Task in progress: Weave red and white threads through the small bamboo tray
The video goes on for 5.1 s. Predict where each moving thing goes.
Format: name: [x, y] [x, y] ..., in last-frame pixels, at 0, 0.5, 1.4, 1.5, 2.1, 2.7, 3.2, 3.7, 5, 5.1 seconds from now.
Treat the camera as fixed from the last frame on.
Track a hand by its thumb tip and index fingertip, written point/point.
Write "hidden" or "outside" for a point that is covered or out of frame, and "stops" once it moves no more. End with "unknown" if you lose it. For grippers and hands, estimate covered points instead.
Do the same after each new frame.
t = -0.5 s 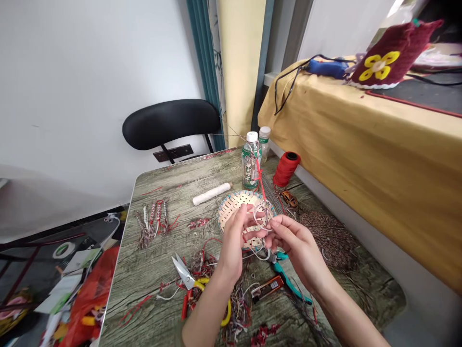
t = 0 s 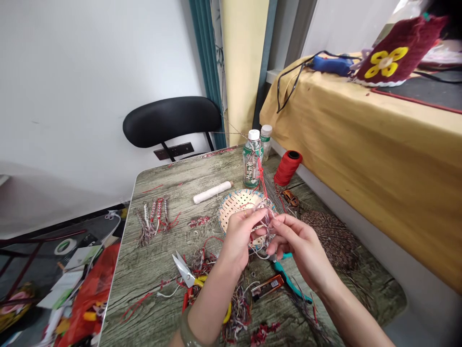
bundle of red, white and brown threads: [266, 220] [253, 214] [240, 206] [240, 205] [240, 207] [248, 212] stops
left hand: [267, 209]/[272, 215] [252, 205]/[255, 209] [243, 195]/[244, 201] [243, 195]/[244, 201] [249, 196]/[251, 202] [252, 207]/[250, 203] [254, 210]/[251, 204] [252, 212]/[256, 209] [244, 209]/[252, 207] [248, 215]/[253, 207]
right hand: [273, 220]/[270, 228] [277, 218]/[275, 222] [253, 248]/[254, 250] [254, 248]/[252, 251] [341, 240]/[330, 236] [269, 207]/[268, 211] [260, 212]/[259, 215] [257, 196]/[256, 214] [256, 200]/[261, 214] [256, 200]/[260, 213]

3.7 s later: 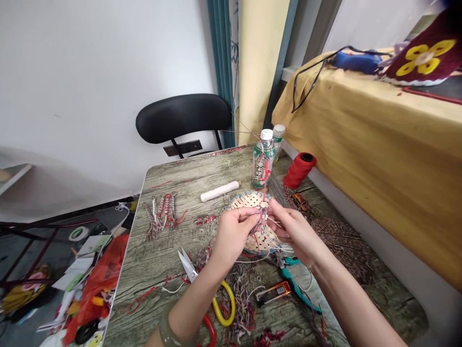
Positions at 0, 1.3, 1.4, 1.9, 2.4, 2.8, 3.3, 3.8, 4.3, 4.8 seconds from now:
left hand: [263, 216]/[267, 213] [254, 212]/[262, 211] [259, 218]/[264, 210] [264, 219]/[267, 211] [262, 210]/[260, 210] [238, 205]/[235, 206] [211, 193]/[208, 190] [268, 221]/[279, 211] [267, 224]/[277, 190] [267, 224]/[282, 207]
right hand: [269, 200]/[266, 218] [267, 204]/[272, 218] [267, 204]/[271, 217] [268, 204]/[272, 219] [267, 205]/[271, 219] [269, 205]/[277, 221] [271, 207]/[272, 219] [271, 207]/[270, 219] [274, 204]/[269, 212] [281, 205]/[272, 196]

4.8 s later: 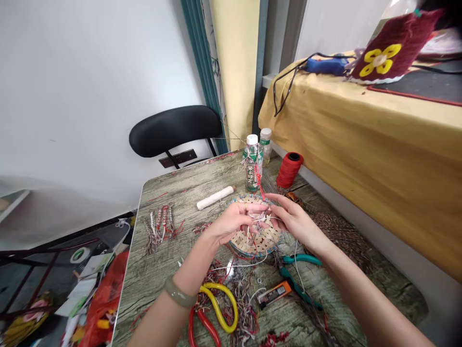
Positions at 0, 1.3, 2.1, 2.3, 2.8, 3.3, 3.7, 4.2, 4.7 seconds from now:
bundle of red, white and brown threads: [262, 218] [263, 223] [257, 230] [255, 229] [257, 225] [261, 228] [263, 232] [260, 238] [275, 240]
left hand: [258, 225]/[272, 207] [256, 214]/[262, 208] [246, 241]/[262, 241] [252, 240]/[262, 235] [244, 251]/[260, 232] [261, 232]/[268, 237] [261, 232]/[261, 235] [263, 263]/[262, 269] [285, 302]/[282, 307]
right hand: [270, 205]/[262, 197] [273, 240]/[269, 246] [269, 244]/[264, 246] [266, 244]/[258, 244] [261, 235]/[258, 246] [264, 241]/[262, 249] [270, 240]/[268, 250] [283, 241]/[281, 247] [276, 260]/[275, 279]

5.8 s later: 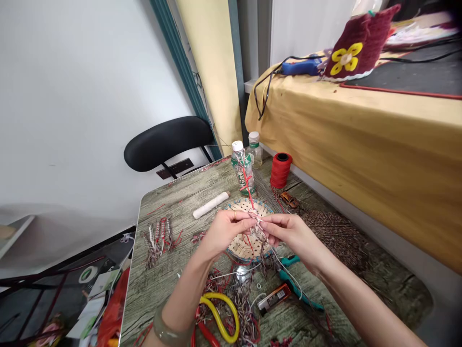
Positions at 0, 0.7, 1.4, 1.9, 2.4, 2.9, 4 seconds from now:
left hand: [258, 221]/[259, 226] [251, 218]/[255, 225] [253, 210]/[248, 230] [252, 208]/[242, 229] [255, 211]/[249, 228] [249, 224]/[248, 231] [268, 225]/[268, 225]
right hand: [257, 225]/[257, 230] [258, 227]/[252, 226] [264, 235]/[274, 254] [287, 215]/[280, 213] [256, 217]/[249, 211] [254, 220]/[254, 221] [261, 220]/[267, 224]

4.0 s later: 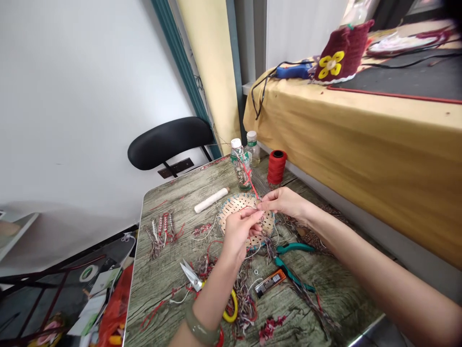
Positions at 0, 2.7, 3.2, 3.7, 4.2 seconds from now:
bundle of red, white and brown threads: [260, 212] hidden hidden [271, 210] [276, 220]

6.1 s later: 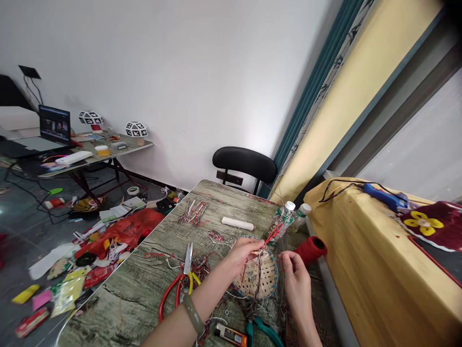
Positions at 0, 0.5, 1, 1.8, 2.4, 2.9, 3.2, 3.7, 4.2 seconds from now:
bundle of red, white and brown threads: [260, 256] [252, 250] [252, 247] [262, 247] [260, 252] [262, 249] [263, 247] [275, 268] [268, 256]
left hand: [268, 244]/[266, 246] [259, 237]/[256, 240] [254, 233]/[254, 236] [261, 232]/[261, 237] [259, 231]/[261, 235] [262, 234]/[263, 236] [265, 236]/[265, 237] [265, 243]/[266, 244] [271, 238]/[272, 239]
right hand: [283, 253]/[279, 256] [305, 258]/[300, 257] [324, 268]/[321, 258] [271, 246]/[270, 240] [274, 248]/[272, 249] [271, 244]/[272, 238] [263, 249]/[259, 255] [285, 336]/[278, 335] [286, 271]/[283, 270]

